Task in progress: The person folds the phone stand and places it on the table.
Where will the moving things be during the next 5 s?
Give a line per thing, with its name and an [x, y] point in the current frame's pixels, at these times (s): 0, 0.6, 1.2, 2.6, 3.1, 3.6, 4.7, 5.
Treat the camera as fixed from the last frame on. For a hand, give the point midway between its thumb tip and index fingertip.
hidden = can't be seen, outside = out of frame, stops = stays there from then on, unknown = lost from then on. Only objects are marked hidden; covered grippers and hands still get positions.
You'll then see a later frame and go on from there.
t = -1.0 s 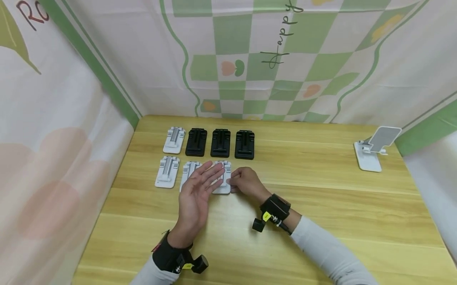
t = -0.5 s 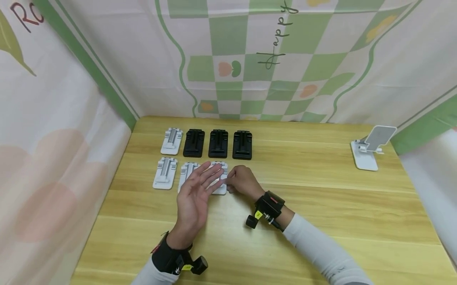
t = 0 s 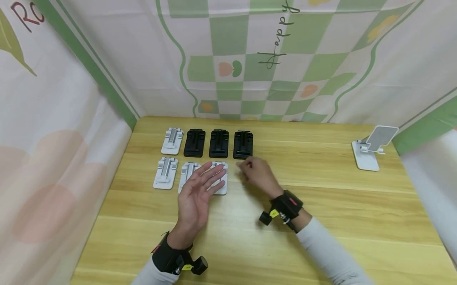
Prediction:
white folding phone stand: [371, 147] [371, 147] [371, 147] [314, 147] [266, 173] [262, 177] stops
left hand: [212, 169] [218, 177] [217, 179] [239, 181] [255, 186] [256, 193] stops
right hand: [248, 166] [367, 110] [380, 131] [329, 136] [284, 159] [275, 162] [270, 160] [270, 161]

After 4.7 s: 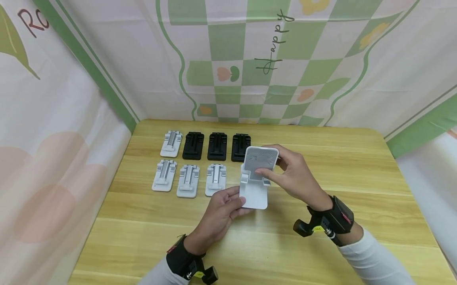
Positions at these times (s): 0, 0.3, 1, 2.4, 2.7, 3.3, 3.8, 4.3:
white folding phone stand: [256, 177] [256, 178] [257, 179] [252, 186] [250, 187] [249, 177] stops
left hand: [254, 193] [254, 194] [256, 195] [253, 195] [252, 192] [250, 187] [246, 184] [245, 184]
right hand: [265, 163] [266, 164] [267, 161] [260, 171] [255, 179] [250, 187] [269, 168] [262, 178]

